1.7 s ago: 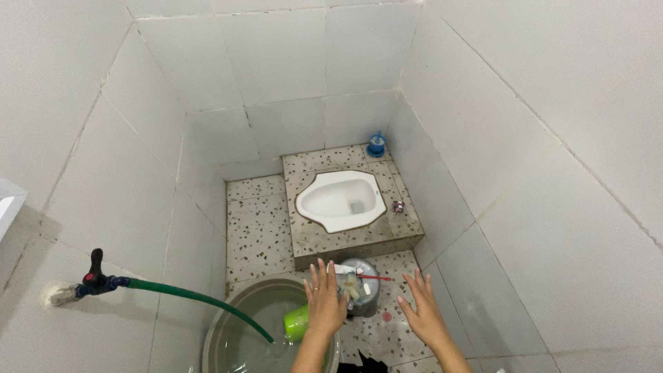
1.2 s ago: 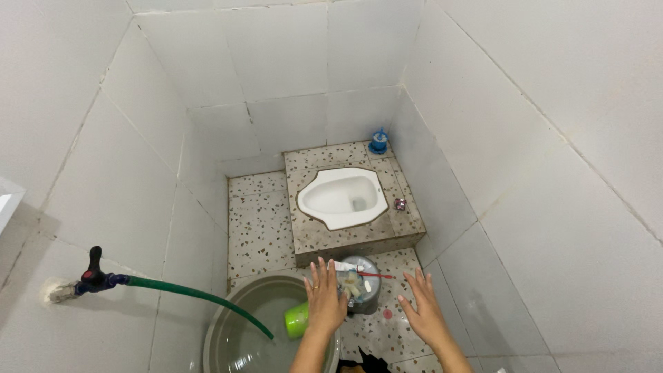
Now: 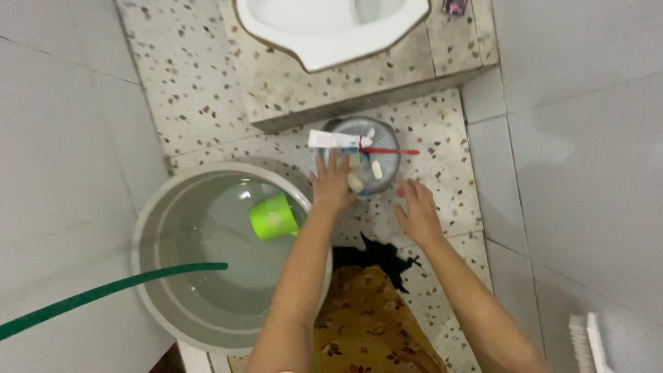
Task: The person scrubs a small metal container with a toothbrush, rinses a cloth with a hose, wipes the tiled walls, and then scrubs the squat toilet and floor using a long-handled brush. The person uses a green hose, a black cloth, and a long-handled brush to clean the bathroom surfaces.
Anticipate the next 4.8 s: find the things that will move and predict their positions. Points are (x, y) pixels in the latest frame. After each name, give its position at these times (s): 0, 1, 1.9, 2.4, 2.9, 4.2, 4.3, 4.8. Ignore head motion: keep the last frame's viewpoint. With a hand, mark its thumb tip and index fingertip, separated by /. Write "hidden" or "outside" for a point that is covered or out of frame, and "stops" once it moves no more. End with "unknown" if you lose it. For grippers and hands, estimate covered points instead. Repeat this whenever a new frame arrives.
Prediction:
red toothbrush: (390, 151) (402, 176) (419, 199) (418, 198) (421, 201) (403, 210) (401, 213) (395, 213)
white toothpaste tube: (334, 140) (348, 154) (351, 149) (349, 148) (349, 148) (343, 155) (343, 155) (347, 163)
cream and blue mesh bath sponge: (354, 172) (359, 162) (364, 159) (365, 160) (365, 160) (363, 163) (364, 162) (377, 163)
small pink soap piece: (400, 192) hidden hidden hidden hidden hidden hidden (378, 209)
small white soap piece: (377, 169) (400, 167) (408, 177) (411, 181) hidden hidden hidden hidden
left hand: (354, 197)/(345, 153) (353, 180)/(330, 152) (359, 181)/(333, 152) (359, 183)/(334, 152) (362, 182)/(335, 153) (362, 182)/(334, 152) (366, 183)/(332, 153) (376, 213)/(374, 209)
right hand: (397, 207)/(401, 179) (400, 174)/(402, 169) (402, 187)/(417, 182) (403, 185)/(416, 181) (396, 193)/(402, 187) (374, 211)/(383, 199) (375, 208)/(382, 200) (380, 213)/(382, 203)

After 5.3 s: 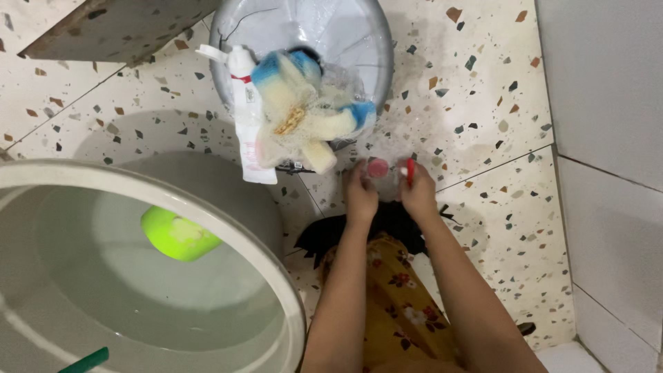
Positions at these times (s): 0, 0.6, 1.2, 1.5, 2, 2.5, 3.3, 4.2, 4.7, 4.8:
red toothbrush: (410, 176) (403, 189) (396, 168) (405, 201) (469, 282) outside hidden hidden hidden hidden
white toothpaste tube: (250, 116) (250, 116) (250, 116) (250, 116) (239, 121) (222, 113) hidden hidden hidden hidden
cream and blue mesh bath sponge: (306, 112) (306, 112) (306, 112) (306, 112) (305, 112) (278, 132) hidden hidden hidden hidden
left hand: (364, 180)/(363, 161) (375, 172)/(371, 164) (381, 183)/(376, 166) (381, 175)/(378, 163) (342, 172)/(301, 94) (285, 154)/(263, 100) unknown
right hand: (404, 174)/(403, 158) (394, 173)/(386, 166) (385, 167)/(387, 160) (384, 174)/(384, 159) (454, 249)/(452, 244) (575, 366)/(570, 357) unknown

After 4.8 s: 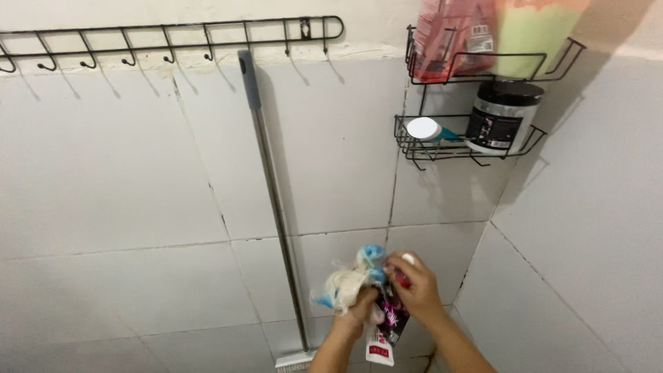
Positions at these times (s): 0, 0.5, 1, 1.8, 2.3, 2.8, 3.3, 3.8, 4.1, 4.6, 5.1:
red toothbrush: (403, 281) (488, 212) (499, 231) (480, 246) (471, 225) (461, 201) (445, 202) (489, 150) (479, 150) (489, 148) (463, 277)
white toothpaste tube: (379, 342) (409, 288) (445, 262) hidden hidden (475, 192) (423, 179) (484, 116) (479, 126) (427, 100) (424, 86)
cream and blue mesh bath sponge: (350, 282) (353, 251) (383, 230) (415, 241) (448, 243) (404, 231) (352, 225) (346, 240) (350, 241) (355, 234) (358, 224)
black shampoo sachet: (392, 315) (410, 287) (449, 262) (478, 271) (457, 263) (438, 256) (389, 236) (381, 251) (383, 255) (385, 251) (391, 243)
small white soap piece: (408, 258) (518, 171) (525, 194) hidden hidden hidden hidden hidden hidden hidden hidden
left hand: (375, 295)/(374, 281) (391, 257)/(398, 244) (418, 236)/(424, 223) (439, 213)/(410, 187) (455, 222)/(424, 195) (434, 201)/(398, 183) (386, 198)/(378, 188) (373, 215)/(371, 208) (370, 218)/(370, 211) (369, 219)/(372, 212) (373, 224)/(379, 217)
right hand: (388, 274)/(388, 263) (545, 169)/(511, 189) (509, 193)/(485, 208) (441, 226)/(432, 197) (450, 204)/(439, 185) (439, 183)/(466, 157) (387, 192)/(385, 178) (434, 114)/(434, 96) (434, 115)/(436, 104) (429, 116)/(428, 93) (404, 274)/(404, 232)

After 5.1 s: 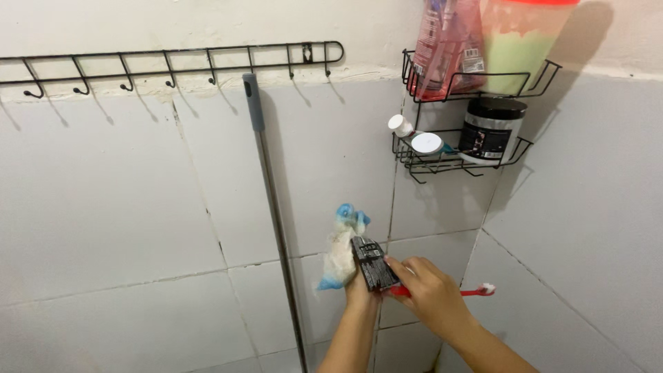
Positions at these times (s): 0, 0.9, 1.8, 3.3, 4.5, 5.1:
red toothbrush: (445, 292) (521, 177) (442, 264) (456, 266) outside outside
cream and blue mesh bath sponge: (341, 250) (356, 251) (377, 251) (382, 255) (385, 228) (354, 239)
black shampoo sachet: (375, 265) (449, 143) (474, 115) stops
small pink soap piece: hidden hidden (438, 233) (402, 246) (409, 219) (376, 229)
small white soap piece: hidden hidden (431, 222) (395, 234) (401, 206) (369, 218)
left hand: (356, 248)/(360, 241) (382, 252)/(372, 241) (408, 245)/(381, 225) (392, 247)/(401, 240) (397, 218)/(404, 213) (365, 229)/(372, 225)
right hand: (391, 294)/(387, 253) (473, 147)/(468, 137) (445, 204)/(424, 215) (431, 211)/(426, 217) outside outside

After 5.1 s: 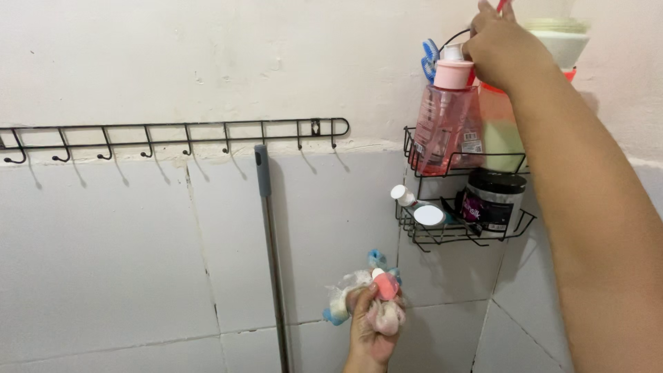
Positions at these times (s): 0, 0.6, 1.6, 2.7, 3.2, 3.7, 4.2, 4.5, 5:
red toothbrush: (491, 26) (479, 54) (479, 54) (479, 54) hidden hidden hidden hidden hidden
cream and blue mesh bath sponge: (363, 295) (372, 297) (417, 283) (390, 293) (377, 347) outside outside outside outside
small pink soap piece: (385, 285) (398, 288) (487, 242) (479, 186) hidden hidden hidden hidden hidden
small white soap piece: (378, 274) (389, 273) (467, 243) hidden hidden hidden hidden hidden hidden
left hand: (375, 285)/(381, 281) (385, 286)/(389, 279) (434, 271)/(436, 267) (399, 288)/(404, 279) (368, 341)/(393, 337) outside unknown
right hand: (481, 56)/(471, 57) (406, 283)/(390, 245) (489, 243)/(480, 234) (485, 178)/(482, 171) (376, 352)/(383, 321) outside outside outside outside

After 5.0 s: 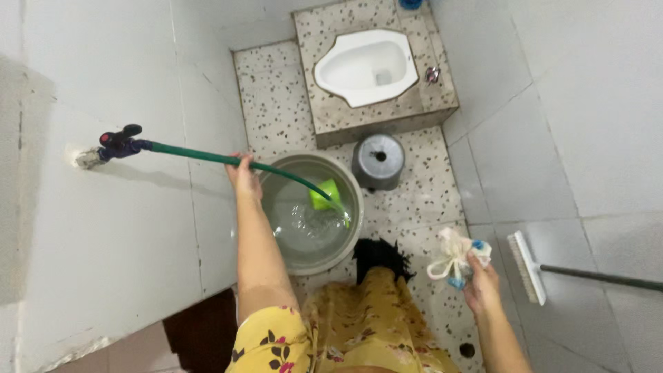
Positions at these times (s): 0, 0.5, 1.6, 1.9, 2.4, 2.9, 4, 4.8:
cream and blue mesh bath sponge: (459, 257) (461, 234) (466, 218) (473, 207) (468, 218) (457, 192) (469, 207) (463, 196)
green hose: (247, 164) (268, 171) (299, 182) (302, 180) (293, 176) stops
left hand: (251, 158)/(236, 154) (376, 193)/(377, 190) (407, 187)/(407, 182) (410, 186)/(415, 185) (443, 184)/(453, 190) (446, 186)/(456, 187) (444, 196)/(452, 198) (438, 194)/(459, 192)
right hand: (471, 255)/(468, 251) (459, 237)/(484, 232) (470, 202)/(468, 197) (498, 197)/(478, 193) (474, 200)/(471, 197) (452, 199)/(461, 188) (491, 189)/(473, 186) (455, 201)/(460, 202)

